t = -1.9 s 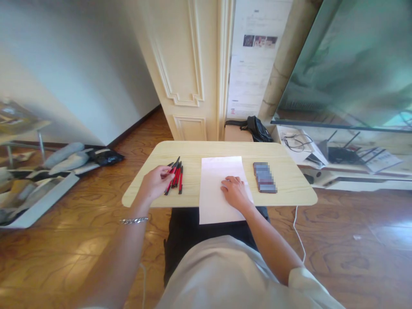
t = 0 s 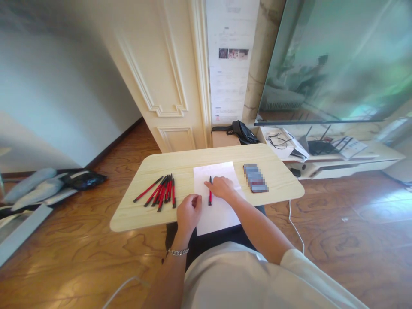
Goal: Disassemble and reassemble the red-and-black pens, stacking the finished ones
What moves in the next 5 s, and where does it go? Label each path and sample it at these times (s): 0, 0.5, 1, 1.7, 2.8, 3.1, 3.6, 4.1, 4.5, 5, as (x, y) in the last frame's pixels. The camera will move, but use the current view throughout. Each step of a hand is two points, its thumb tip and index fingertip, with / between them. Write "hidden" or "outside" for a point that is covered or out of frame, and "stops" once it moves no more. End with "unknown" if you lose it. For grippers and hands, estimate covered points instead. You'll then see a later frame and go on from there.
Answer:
red-and-black pen: (210, 191) (211, 191) (215, 187) (215, 191) (218, 194) (217, 195) stops
left hand: (201, 198)/(200, 199) (201, 197)/(201, 198) (206, 191)/(207, 193) (218, 187)/(217, 191) (219, 188)/(222, 192) (217, 187)/(222, 191) (217, 188)/(220, 190) stops
right hand: (206, 182)/(215, 185) (206, 184)/(213, 182) (211, 178)/(216, 186) (213, 178)/(211, 178) (213, 174)/(214, 181) (214, 174)/(211, 179) (213, 177)/(214, 179) (213, 178)/(211, 180) stops

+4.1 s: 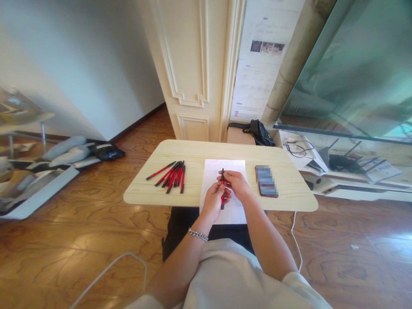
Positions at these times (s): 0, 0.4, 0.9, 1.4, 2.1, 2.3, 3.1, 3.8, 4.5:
red-and-black pen: (223, 189) (223, 191) (222, 191) (223, 191) (221, 198) (216, 199) (216, 200) (216, 200) (219, 201)
black pen grip section: hidden hidden hidden hidden (227, 162) (218, 170) (217, 174) stops
left hand: (226, 184)/(227, 186) (226, 185)/(227, 185) (225, 185)/(226, 184) (226, 185)/(226, 183) (224, 189)/(225, 186) (218, 190)/(219, 186) (219, 189)/(220, 186) (219, 188)/(220, 186) (223, 190)/(223, 187)
right hand: (223, 173)/(220, 174) (222, 173)/(221, 174) (222, 175)/(220, 174) (223, 175)/(221, 173) (226, 164)/(224, 162) (216, 170)/(217, 168) (218, 174)/(218, 179) (221, 174)/(220, 180) (229, 172)/(228, 176)

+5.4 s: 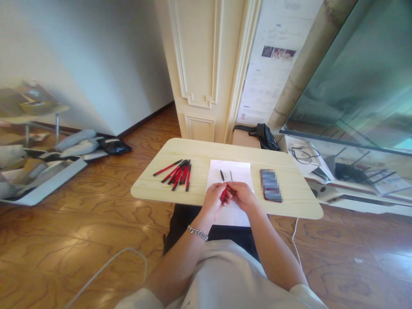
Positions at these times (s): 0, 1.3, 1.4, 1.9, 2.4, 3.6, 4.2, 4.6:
red-and-black pen: (224, 194) (230, 198) (231, 197) (243, 178) (241, 178) (240, 175) (228, 178) (223, 181)
left hand: (228, 184)/(226, 188) (229, 184)/(227, 187) (230, 184)/(229, 187) (231, 186)/(229, 186) (227, 186)/(226, 187) (221, 188)/(221, 190) (233, 182)/(234, 182) (227, 184)/(228, 184)
right hand: (230, 182)/(226, 190) (235, 182)/(234, 182) (232, 190)/(232, 189) (243, 175)/(244, 175) (245, 176)/(244, 178) (239, 173)/(243, 176) (232, 176)/(227, 178) (236, 177)/(235, 177)

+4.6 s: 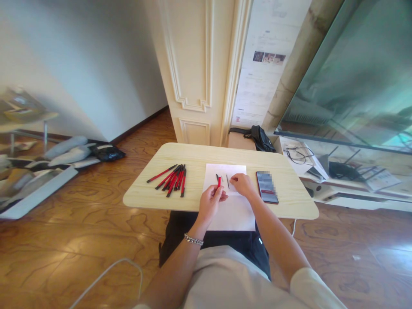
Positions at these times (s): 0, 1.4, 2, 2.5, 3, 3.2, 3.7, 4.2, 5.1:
thin ink refill: (227, 181) (227, 181) (227, 181) (227, 182) (230, 173) (232, 168) (225, 175) (225, 177) (220, 178)
right hand: (232, 180)/(231, 180) (230, 177)/(228, 174) (228, 183)/(225, 180) (228, 179)/(230, 180) (229, 170)/(228, 170) (233, 164)/(232, 164) (226, 175)/(224, 176) (225, 180)/(226, 181) (224, 172)/(223, 173)

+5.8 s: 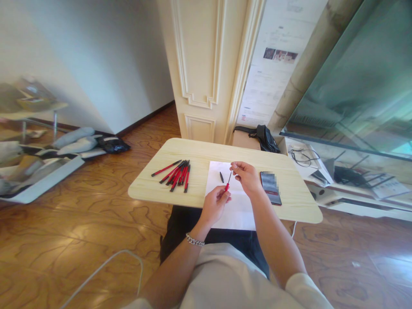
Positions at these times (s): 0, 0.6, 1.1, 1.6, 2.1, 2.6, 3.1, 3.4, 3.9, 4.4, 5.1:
black pen grip section: (221, 177) (221, 177) (226, 174) (234, 161) (234, 163) (234, 165) hidden hidden hidden hidden hidden
right hand: (234, 166)/(232, 165) (228, 175)/(226, 174) (224, 171)/(225, 173) (235, 160)/(234, 158) (235, 162)/(235, 159) (235, 164)/(234, 161) (231, 177)/(229, 174) (230, 178)/(227, 175) (233, 174)/(227, 175) stops

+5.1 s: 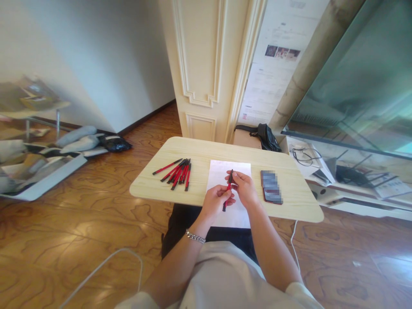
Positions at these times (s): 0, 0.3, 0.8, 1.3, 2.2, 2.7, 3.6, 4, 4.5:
red-and-black pen: (228, 190) (228, 191) (228, 190) (229, 187) (219, 176) (248, 175) (251, 174) (251, 166) (247, 169)
left hand: (233, 191)/(231, 191) (233, 191)/(232, 191) (233, 191)/(231, 190) (233, 192)/(231, 192) (226, 178)/(227, 178) (221, 187)/(222, 184) (224, 178)/(228, 174) (230, 182)/(229, 173) (231, 185)/(228, 175)
right hand: (235, 173)/(229, 174) (234, 174)/(229, 174) (233, 173)/(228, 174) (231, 174)/(232, 180) (233, 183)/(232, 182) (262, 164)/(256, 166) (264, 158)/(252, 164) (261, 157)/(247, 162) (238, 168)/(237, 169)

